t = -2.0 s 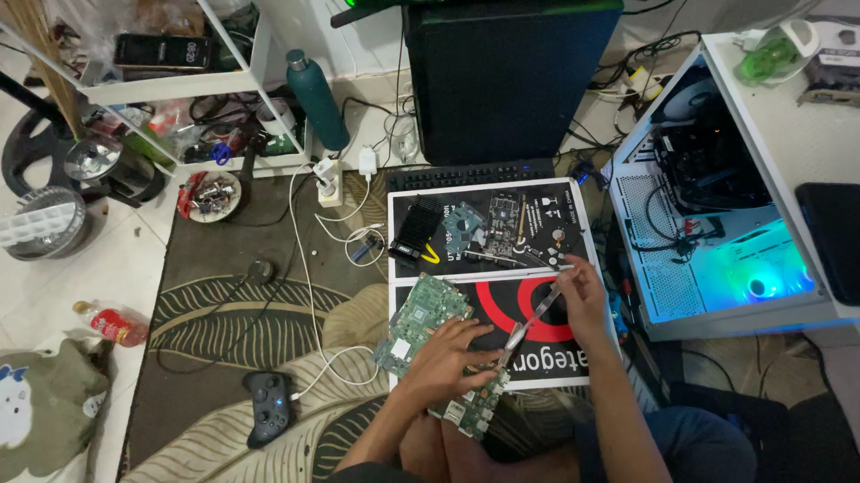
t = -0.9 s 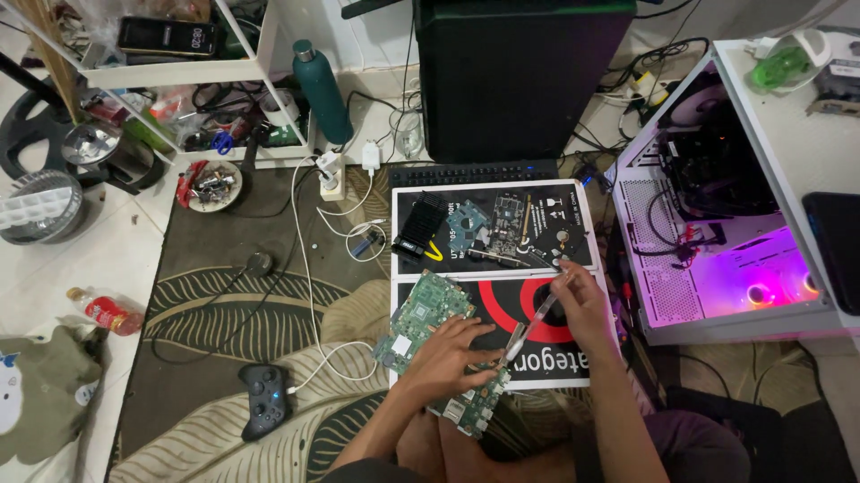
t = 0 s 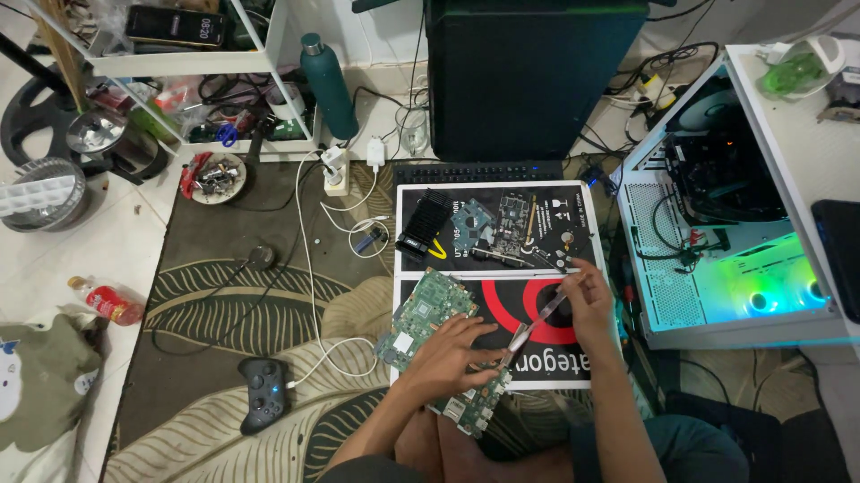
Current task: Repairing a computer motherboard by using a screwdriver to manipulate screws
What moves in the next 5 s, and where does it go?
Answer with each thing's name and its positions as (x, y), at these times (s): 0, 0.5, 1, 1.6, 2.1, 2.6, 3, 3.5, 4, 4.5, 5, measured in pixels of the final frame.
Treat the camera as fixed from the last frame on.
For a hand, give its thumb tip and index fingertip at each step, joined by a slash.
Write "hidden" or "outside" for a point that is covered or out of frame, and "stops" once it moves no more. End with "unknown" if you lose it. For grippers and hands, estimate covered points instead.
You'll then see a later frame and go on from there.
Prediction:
right hand: (567, 282)/(572, 262) (566, 283)/(570, 262) (557, 292)/(561, 265) (568, 282)/(573, 262) (557, 291)/(561, 265) (570, 283)/(576, 263) (566, 285)/(570, 265) (554, 296)/(558, 269) (566, 285)/(571, 267) (581, 289)/(589, 273) (573, 295)/(581, 284)

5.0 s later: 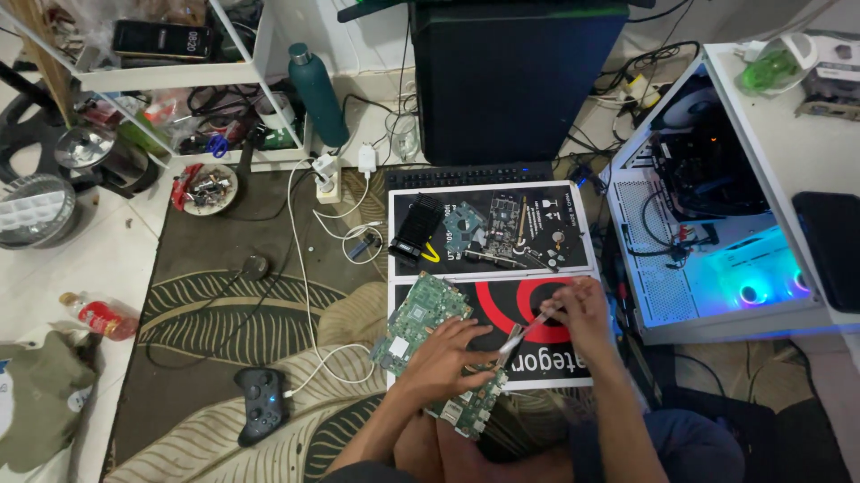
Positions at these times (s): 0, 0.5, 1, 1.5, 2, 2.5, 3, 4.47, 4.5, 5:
right hand: (565, 293)/(572, 282) (563, 294)/(571, 282) (584, 282)/(588, 271) (559, 291)/(561, 281) (553, 292)/(562, 283) (580, 284)/(584, 269) (556, 295)/(559, 281) (568, 288)/(572, 277) (568, 289)/(572, 278) (552, 296)/(554, 280)

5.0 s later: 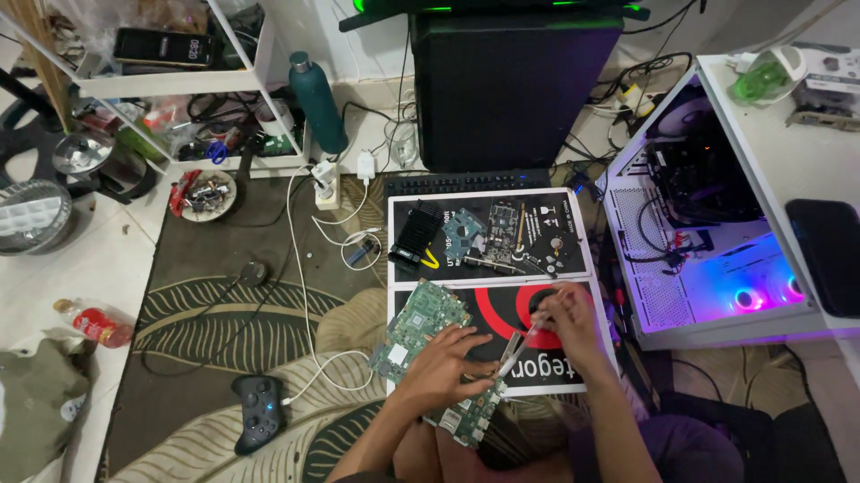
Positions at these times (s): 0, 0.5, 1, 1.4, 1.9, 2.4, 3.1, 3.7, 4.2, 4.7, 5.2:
right hand: (552, 302)/(553, 286) (570, 292)/(574, 278) (550, 300)/(553, 285) (550, 298)/(550, 287) (571, 289)/(574, 275) (550, 302)/(554, 286) (556, 300)/(560, 287) (570, 290)/(573, 277) (562, 295)/(566, 288) (570, 298)/(574, 283) (564, 293)/(563, 281)

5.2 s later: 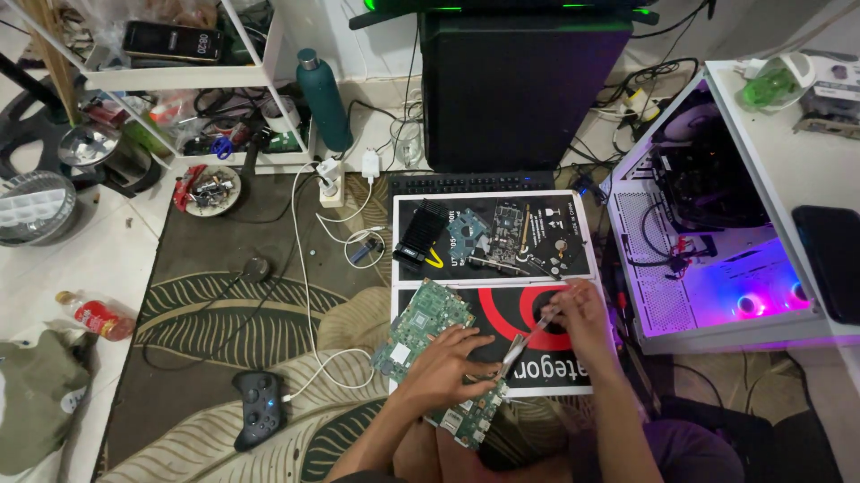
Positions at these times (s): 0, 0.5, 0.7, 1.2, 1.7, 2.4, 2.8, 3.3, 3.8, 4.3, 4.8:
right hand: (566, 295)/(565, 283) (552, 298)/(554, 285) (551, 295)/(556, 278) (565, 292)/(565, 281) (546, 305)/(546, 289) (545, 301)/(546, 283) (548, 296)/(551, 284) (568, 289)/(569, 276) (547, 300)/(549, 285) (562, 289)/(566, 274) (555, 299)/(560, 284)

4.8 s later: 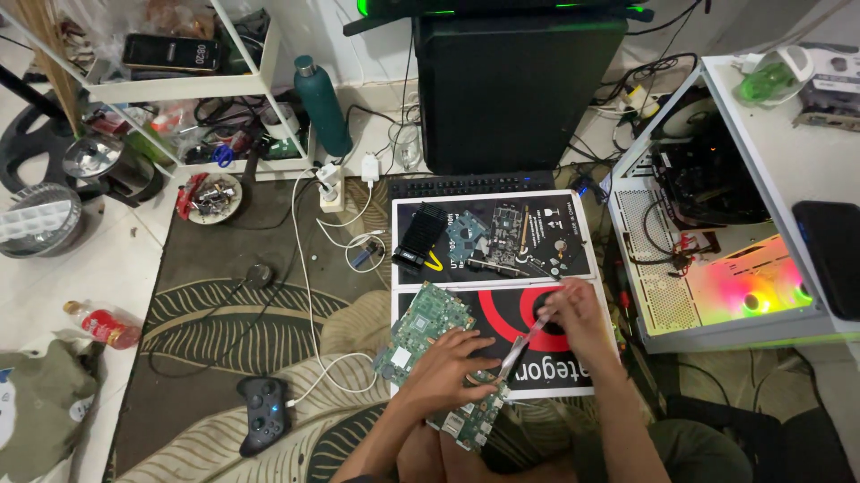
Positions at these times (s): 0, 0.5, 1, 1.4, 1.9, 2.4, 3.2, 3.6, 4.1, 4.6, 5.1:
right hand: (556, 300)/(561, 285) (551, 301)/(554, 287) (572, 290)/(575, 277) (572, 289)/(575, 276) (555, 299)/(558, 287) (553, 298)/(557, 285) (565, 291)/(566, 280) (553, 302)/(555, 287) (556, 298)/(558, 282) (559, 294)/(562, 279) (567, 292)/(568, 280)

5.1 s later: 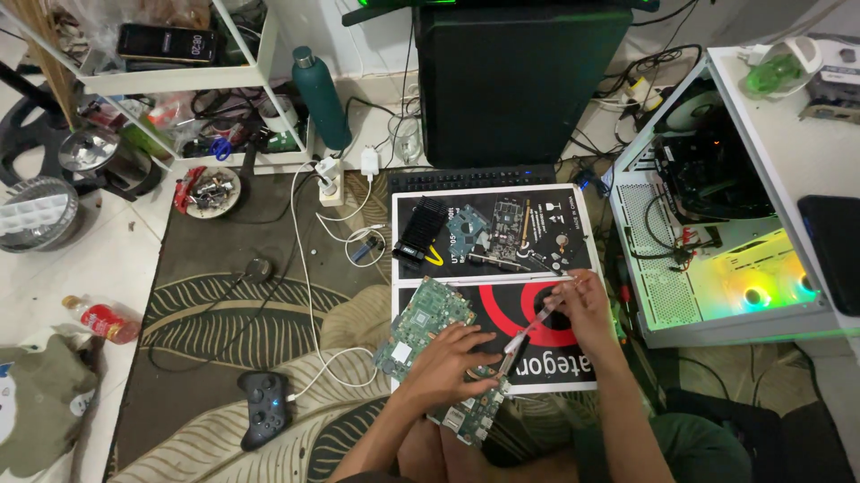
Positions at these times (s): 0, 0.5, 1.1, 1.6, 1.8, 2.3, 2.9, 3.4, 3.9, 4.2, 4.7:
right hand: (567, 286)/(569, 275) (556, 291)/(561, 279) (548, 298)/(549, 284) (566, 287)/(566, 275) (546, 297)/(548, 283) (567, 283)/(567, 273) (547, 297)/(551, 282) (565, 286)/(568, 275) (552, 295)/(554, 280) (550, 297)/(554, 279) (568, 288)/(572, 278)

